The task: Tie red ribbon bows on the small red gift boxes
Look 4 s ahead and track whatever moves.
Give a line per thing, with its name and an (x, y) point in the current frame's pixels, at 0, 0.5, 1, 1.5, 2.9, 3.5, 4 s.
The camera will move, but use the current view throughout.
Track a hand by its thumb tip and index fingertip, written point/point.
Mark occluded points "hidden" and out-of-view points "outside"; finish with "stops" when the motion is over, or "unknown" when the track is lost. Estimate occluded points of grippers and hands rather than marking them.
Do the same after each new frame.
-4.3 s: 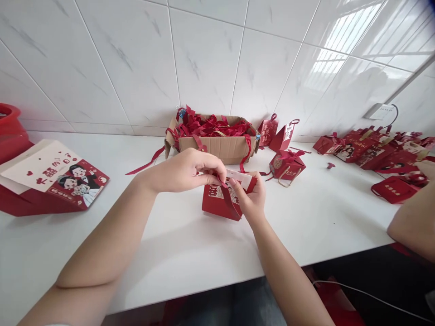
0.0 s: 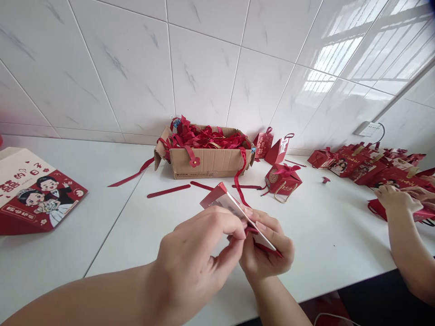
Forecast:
red gift box with white picture panel: (237, 213) (235, 219) (230, 222) (224, 228) (224, 225) (221, 226) (214, 230)
red ribbon strap with flower end: (250, 230) (229, 234) (231, 211) (228, 223) (224, 207) (208, 204) (203, 187)
left hand: (233, 232)/(240, 242) (221, 214)/(233, 220) (233, 203)/(230, 204) (219, 212)/(219, 214) (221, 223)/(213, 199) (184, 204)/(179, 210) (193, 172)/(193, 160)
right hand: (242, 226)/(260, 228) (241, 231)/(248, 233) (235, 214)/(243, 212) (218, 236)/(227, 227) (233, 203)/(248, 214) (231, 202)/(248, 212) (218, 213)/(235, 219)

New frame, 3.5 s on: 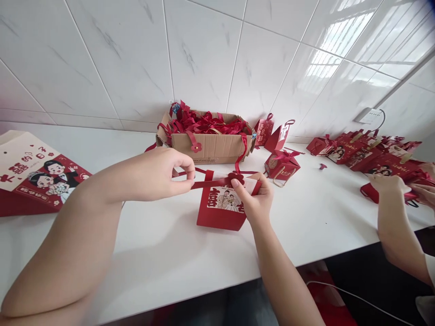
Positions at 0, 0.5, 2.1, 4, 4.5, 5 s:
red gift box with white picture panel: (223, 203) (217, 206) (216, 203) (213, 209) (215, 206) (220, 201)
red ribbon strap with flower end: (211, 183) (206, 166) (207, 198) (208, 199) (205, 200) hidden
left hand: (189, 183)/(184, 188) (197, 151)/(197, 139) (210, 196)/(215, 204) (203, 197)/(214, 209) (204, 201)/(205, 211) unknown
right hand: (233, 181)/(248, 191) (221, 191)/(236, 196) (210, 211)/(219, 211) (214, 211)/(223, 209) (212, 206)/(222, 206) (216, 197)/(222, 188)

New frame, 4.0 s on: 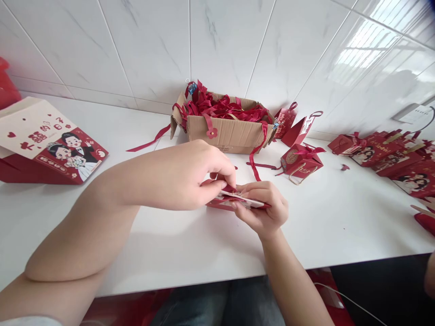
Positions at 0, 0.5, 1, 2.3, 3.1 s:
red gift box with white picture panel: (232, 199) (234, 196) (240, 192) (234, 194) (233, 194)
red ribbon strap with flower end: (228, 188) (224, 189) hidden (240, 171) (247, 154)
left hand: (222, 185)/(234, 199) (223, 190)/(224, 201) unknown
right hand: (232, 202)/(244, 200) (230, 196)/(242, 197) (234, 186)/(244, 178) (238, 182)/(246, 183) (247, 170)/(250, 175)

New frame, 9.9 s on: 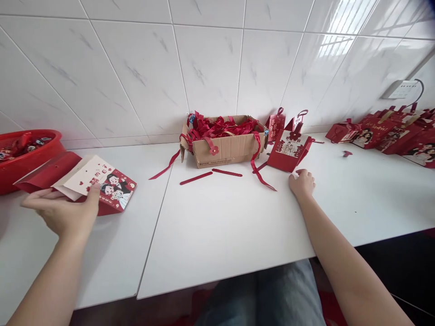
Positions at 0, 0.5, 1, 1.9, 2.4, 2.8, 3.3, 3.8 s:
cream and red wedding couple gift box: (102, 186) (208, 177) (233, 190) (234, 190) (227, 189) stops
red ribbon strap with flower end: (211, 146) (211, 146) (211, 146) (211, 146) (210, 144) (205, 147) stops
left hand: (102, 191)/(62, 187) (197, 173)/(187, 166) (230, 176)/(228, 167) (232, 173)/(227, 174) (225, 171)/(222, 177) (225, 172)/(220, 178) stops
right hand: (293, 176)/(296, 173) (261, 161)/(262, 143) (242, 172)/(250, 150) (237, 174)/(241, 176) (212, 151)/(219, 148) (209, 155)/(217, 150) (203, 161)/(206, 154) (201, 156)/(206, 154)

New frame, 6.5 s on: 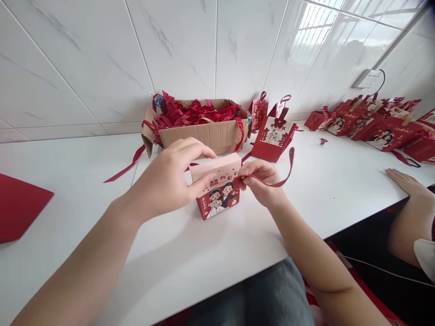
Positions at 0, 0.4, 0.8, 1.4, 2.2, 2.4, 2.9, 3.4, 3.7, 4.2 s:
red ribbon strap with flower end: (279, 183) (243, 198) (246, 191) (250, 197) (248, 194) (248, 193) (250, 189) (247, 189) (245, 186) (245, 194)
left hand: (217, 177)/(219, 164) (220, 175)/(221, 165) (223, 175)/(226, 176) (217, 176)/(226, 171) (222, 174)/(226, 176) (221, 174)/(223, 179) (220, 177)/(213, 186) (219, 180)/(219, 186) stops
right hand: (242, 181)/(244, 177) (235, 175)/(229, 181) (230, 178)/(229, 181) (236, 177)/(231, 180) (230, 178)/(230, 180) (230, 180)/(230, 180) (229, 183)/(230, 182) (231, 183)/(227, 180) (232, 181)/(226, 179) (229, 184)/(227, 182)

